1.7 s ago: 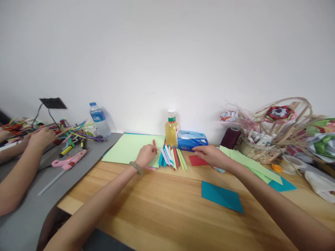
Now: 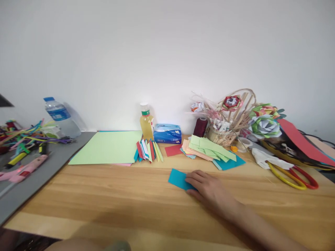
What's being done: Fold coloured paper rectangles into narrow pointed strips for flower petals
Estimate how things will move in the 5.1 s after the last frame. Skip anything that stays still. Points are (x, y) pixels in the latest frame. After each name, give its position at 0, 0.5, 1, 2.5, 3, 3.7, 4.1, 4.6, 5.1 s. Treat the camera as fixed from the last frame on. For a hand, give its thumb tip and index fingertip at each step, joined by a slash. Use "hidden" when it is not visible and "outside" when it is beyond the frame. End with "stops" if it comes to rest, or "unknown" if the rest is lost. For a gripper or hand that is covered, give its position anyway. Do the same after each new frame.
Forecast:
teal paper rectangle: (183, 181) (182, 180) (179, 172) (181, 167) (183, 164) (181, 162) stops
right hand: (188, 191)/(184, 184) (191, 183)/(182, 179) (190, 184)/(181, 174) (198, 175)/(190, 172) (194, 170)/(193, 175) (192, 166)/(194, 170) (192, 168)/(196, 171) stops

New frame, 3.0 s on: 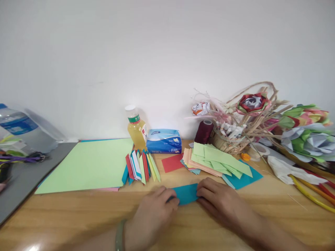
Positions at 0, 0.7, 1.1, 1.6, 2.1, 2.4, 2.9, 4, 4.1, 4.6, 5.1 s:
left hand: (174, 204)/(178, 204) (168, 193)/(171, 192) (168, 194)/(172, 196) (168, 193)/(170, 195) (167, 192)/(170, 194) (169, 194)/(172, 198) (173, 192)/(175, 196) (173, 197)/(175, 196) (172, 201)/(177, 195) (168, 213)/(174, 196) (177, 205)/(183, 198)
right hand: (200, 196)/(199, 200) (196, 186)/(199, 192) (196, 189)/(201, 193) (197, 186)/(202, 192) (197, 185)/(203, 192) (198, 187)/(203, 193) (198, 188)/(204, 195) (202, 184)/(202, 189) (200, 195)/(192, 190) (192, 230)/(180, 199) (204, 220)/(194, 194)

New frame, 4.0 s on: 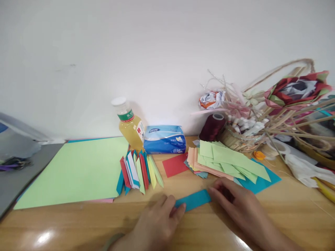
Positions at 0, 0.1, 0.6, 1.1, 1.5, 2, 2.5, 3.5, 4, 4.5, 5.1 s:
teal paper rectangle: (193, 201) (191, 202) (190, 203) (197, 203) (197, 202) (190, 203) (194, 200) (197, 221) (196, 226) (193, 219) (192, 216)
left hand: (177, 208)/(180, 207) (176, 213)/(182, 205) (172, 226)/(178, 207) (183, 219)/(190, 210) (188, 222)/(191, 210) (166, 222)/(175, 214) (158, 220)/(173, 217) (189, 215)/(193, 218) outside outside/(184, 250) outside/(184, 247)
right hand: (212, 192)/(212, 197) (210, 209)/(201, 201) (202, 250)/(188, 216) (215, 236)/(203, 206) (225, 233)/(204, 207) (224, 226)/(206, 200) (221, 226)/(211, 197) (211, 246)/(202, 241) outside/(197, 247) (196, 237)/(199, 242) (195, 230)/(200, 240)

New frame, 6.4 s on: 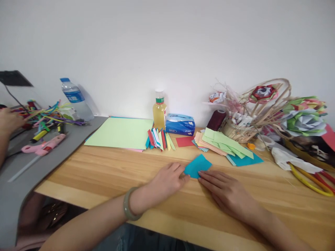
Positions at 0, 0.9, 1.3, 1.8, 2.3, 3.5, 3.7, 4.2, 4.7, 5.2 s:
teal paper rectangle: (197, 167) (199, 182) (199, 183) (197, 185) (195, 186) (196, 186) (197, 185) (195, 186) (194, 186) (191, 168)
left hand: (183, 180)/(186, 175) (182, 174)/(187, 172) (182, 175)/(187, 173) (185, 177)/(187, 173) (186, 176)/(186, 174) (184, 176)/(188, 173) (184, 175)/(189, 170) (184, 175)/(188, 171) (182, 174)/(188, 172) (186, 183)/(186, 184)
right hand: (210, 188)/(197, 181) (194, 166)/(192, 168) (195, 168)/(190, 167) (193, 173)/(191, 173) (193, 173)/(191, 173) (197, 174)/(190, 174) (198, 173)/(190, 173) (198, 172)/(186, 170) (212, 188)/(201, 186) (198, 178)/(192, 179)

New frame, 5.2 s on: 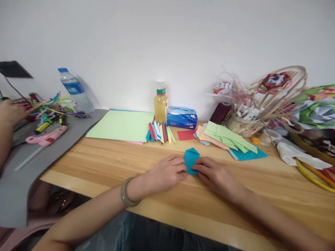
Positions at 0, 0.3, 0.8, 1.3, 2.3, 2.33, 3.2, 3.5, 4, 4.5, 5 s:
teal paper rectangle: (192, 161) (192, 162) (191, 161) (190, 160) (191, 160) (191, 161) (198, 175) (191, 177) (193, 178) stops
left hand: (186, 176)/(186, 177) (185, 175)/(185, 175) (185, 176)/(184, 176) (187, 173)/(186, 174) (185, 173)/(182, 172) (185, 172)/(181, 171) (184, 171)/(188, 169) (182, 167)/(185, 163) (184, 170)/(186, 166) stops
right hand: (198, 171)/(192, 172) (196, 171)/(193, 175) (193, 167)/(197, 172) (194, 167)/(196, 172) (204, 173)/(192, 169) (204, 174)/(192, 170) (194, 163)/(191, 160) (195, 167)/(191, 159) (196, 165)/(190, 163) (196, 169)/(189, 166) (195, 171)/(189, 169)

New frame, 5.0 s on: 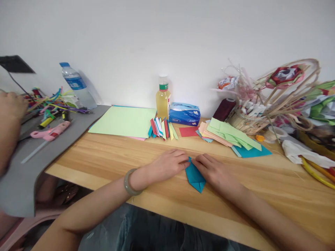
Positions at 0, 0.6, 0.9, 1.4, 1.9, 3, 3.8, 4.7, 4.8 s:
teal paper rectangle: (195, 176) (196, 176) (195, 175) (192, 160) stops
left hand: (188, 167)/(189, 164) (188, 167)/(192, 164) (183, 163)/(193, 166) (189, 167)/(188, 163) (187, 165)/(185, 164) (185, 163)/(182, 163) (183, 160)/(181, 163) stops
right hand: (198, 167)/(191, 165) (202, 167)/(190, 164) (212, 166)/(200, 168) (201, 167)/(197, 165) (204, 166)/(199, 166) (201, 161)/(200, 160) stops

